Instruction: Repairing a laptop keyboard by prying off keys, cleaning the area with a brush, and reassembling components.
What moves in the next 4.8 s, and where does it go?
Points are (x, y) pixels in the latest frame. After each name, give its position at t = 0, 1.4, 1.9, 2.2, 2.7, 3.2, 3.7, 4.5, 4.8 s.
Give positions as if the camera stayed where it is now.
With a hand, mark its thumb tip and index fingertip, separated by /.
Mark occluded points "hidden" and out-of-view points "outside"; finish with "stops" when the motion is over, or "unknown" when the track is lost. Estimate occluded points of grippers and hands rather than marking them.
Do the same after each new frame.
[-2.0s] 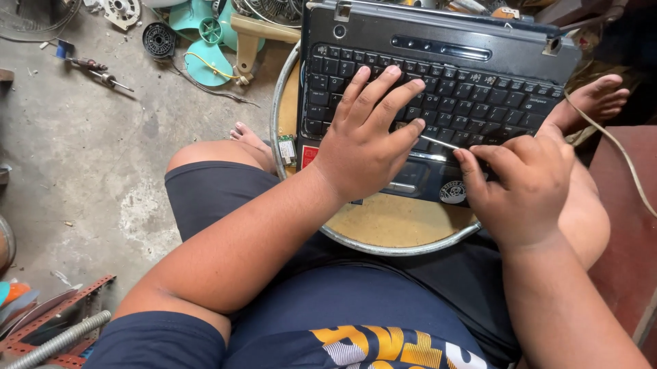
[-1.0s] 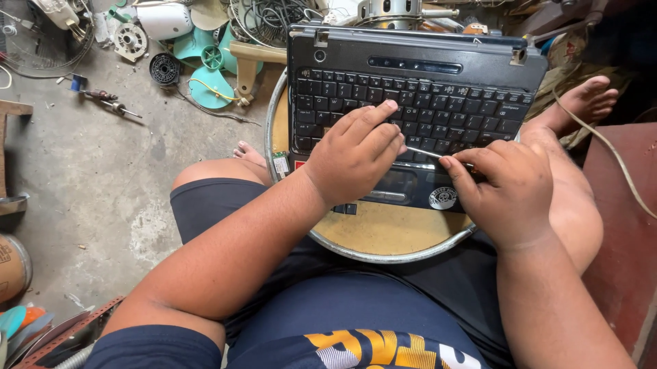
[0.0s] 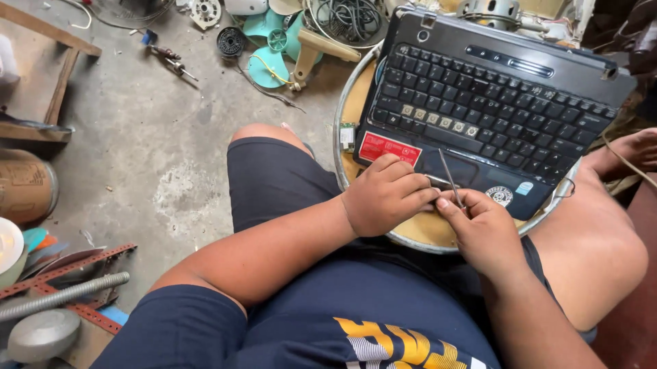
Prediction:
small metal screwdriver: (452, 182) (409, 186) (405, 188) (447, 178) (526, 145) (525, 147) (525, 150) (510, 144) (508, 142)
black keycap: (435, 200) hidden hidden (408, 185) stops
left hand: (441, 204)/(437, 187) (404, 137)/(412, 128) (393, 127)/(405, 122) (413, 121)/(422, 111) (480, 128)/(490, 111) (480, 129)/(487, 120) (478, 130)/(481, 123) (483, 133)/(478, 124) (479, 135)/(488, 122)
right hand: (442, 201)/(437, 200) (412, 195)/(420, 186) (416, 199)/(419, 182) (452, 194)/(451, 182) (545, 157)/(548, 145) (545, 160)/(543, 145) (545, 160)/(543, 148) (531, 162)/(522, 142) (530, 160)/(517, 143)

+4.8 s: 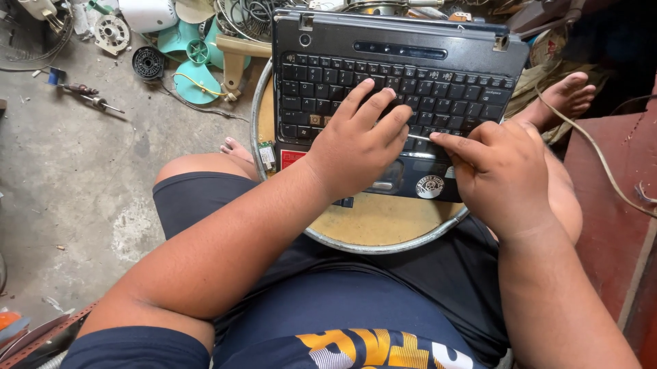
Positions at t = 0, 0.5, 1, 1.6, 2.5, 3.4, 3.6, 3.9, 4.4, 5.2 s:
small metal screwdriver: (427, 138) (448, 153) (404, 175) (366, 195) (412, 173) (448, 138) (449, 140) (445, 142) (444, 143) (452, 139)
black keycap: hidden hidden (373, 204) (349, 198) (356, 203) stops
left hand: (397, 137)/(402, 123) (402, 135)/(400, 129) (365, 200)/(368, 190) (325, 161)/(319, 145) (328, 147)/(327, 135) (411, 125)/(413, 115) (408, 126)/(413, 117) (406, 128)/(413, 118) (410, 135)/(412, 126) (411, 141)/(413, 131)
right hand: (452, 152)/(435, 138) (452, 169)/(448, 156) (391, 206)/(389, 203) (376, 205)/(382, 208) (429, 183)/(425, 181) (464, 143)/(474, 144) (466, 143)/(477, 141) (462, 147)/(472, 148) (456, 145)/(467, 147) (459, 158)/(453, 165)

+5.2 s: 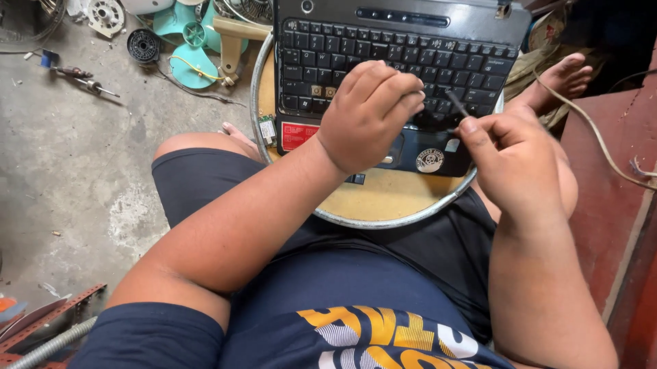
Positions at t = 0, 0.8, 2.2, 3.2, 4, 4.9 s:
small metal screwdriver: (461, 108) (392, 168) (378, 177) (477, 108) (470, 119) (467, 114)
left hand: (419, 106)/(422, 95) (326, 111)/(325, 101) (316, 124)/(320, 107) (430, 111)/(438, 90) (428, 103)/(436, 91) (427, 103)/(433, 94)
right hand: (468, 127)/(461, 136) (393, 178)/(397, 180) (388, 179)/(391, 164) (492, 117)/(498, 114) (490, 119)/(508, 141) (489, 117)/(492, 125)

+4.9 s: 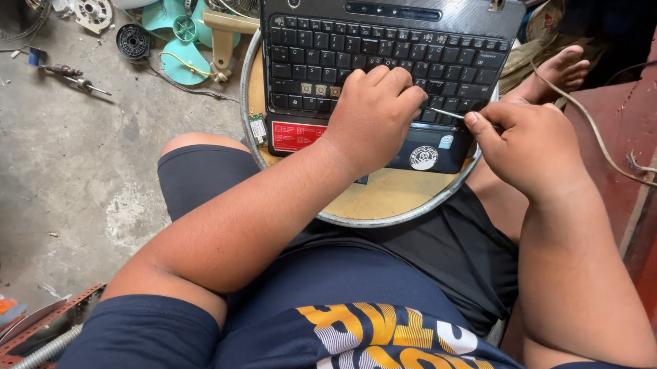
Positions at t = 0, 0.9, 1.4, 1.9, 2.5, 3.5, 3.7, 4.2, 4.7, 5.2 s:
small metal screwdriver: (456, 116) (453, 115) (452, 119) (449, 119) (451, 123) (443, 117) (442, 118) (474, 144) (392, 166) (390, 168)
black keycap: hidden hidden hidden hidden hidden hidden hidden (423, 154) (382, 176) (381, 174)
left hand: (412, 106)/(418, 97) (407, 110)/(415, 94) (406, 117)/(416, 99) (409, 116)/(420, 92) (413, 121)/(415, 99) (401, 127)/(407, 114) (400, 124)/(418, 97) (414, 157)/(420, 138) (340, 140)/(340, 132) (317, 148)/(315, 136)
right hand: (477, 119)/(482, 127) (468, 116)/(476, 116) (465, 120)/(475, 120) (469, 120)/(477, 120) (468, 129)/(477, 129) (456, 118)/(468, 121) (456, 121)/(467, 122) (431, 152)/(426, 153) (394, 179)/(395, 181) (394, 178)/(403, 183)

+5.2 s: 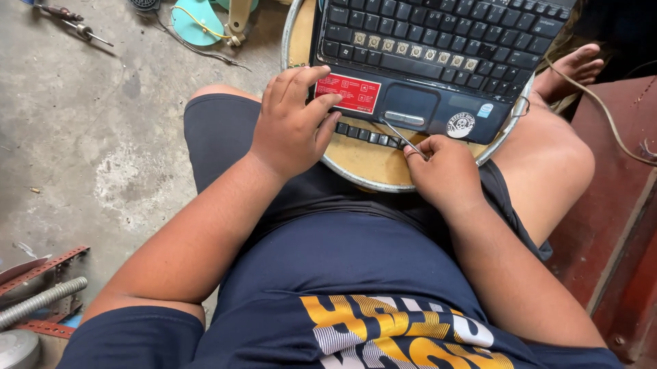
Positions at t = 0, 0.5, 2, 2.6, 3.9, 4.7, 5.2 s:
small metal screwdriver: (407, 141) (464, 103) (500, 86) (500, 81) (440, 133) (417, 147) (421, 147)
black keycap: hidden hidden hidden hidden (424, 149) (409, 152) (415, 152)
left hand: (336, 111)/(335, 97) (369, 107)/(372, 91) (476, 75)/(478, 65) (464, 84)/(483, 65) (373, 105)/(373, 97) (380, 104)/(383, 98) (380, 106)/(387, 86)
right hand: (410, 152)/(418, 158) (481, 124)/(482, 130) (509, 92)/(523, 92) (511, 87)/(530, 94) (429, 151)/(431, 152) (416, 156)/(426, 158) (417, 160)/(425, 152)

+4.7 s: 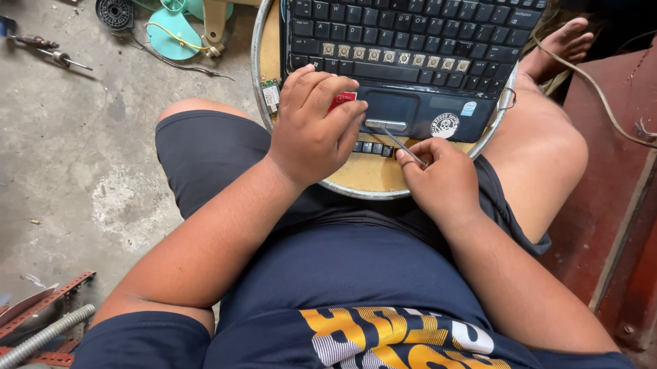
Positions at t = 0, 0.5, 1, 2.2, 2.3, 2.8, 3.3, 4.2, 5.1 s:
small metal screwdriver: (404, 148) (407, 148) (510, 85) (514, 90) (502, 93) (504, 89) (495, 83) (527, 81) (408, 161)
black keycap: (477, 68) (477, 68) (477, 68) (477, 68) (477, 68) hidden hidden (486, 66) (412, 159)
left hand: (359, 110)/(361, 104) (361, 112)/(365, 92) (408, 131)/(402, 71) (451, 141)/(464, 82) (461, 123)/(476, 77) (476, 74)/(478, 58) (473, 73)/(484, 55) (487, 67)/(487, 60) (376, 112)/(368, 45)
right hand: (403, 157)/(415, 158) (404, 161)/(412, 153) (510, 118)/(509, 104) (526, 101)/(535, 88) (516, 99)/(526, 90) (525, 91)/(533, 87) (513, 80)/(518, 74) (529, 97)/(530, 93) (424, 164)/(422, 158)

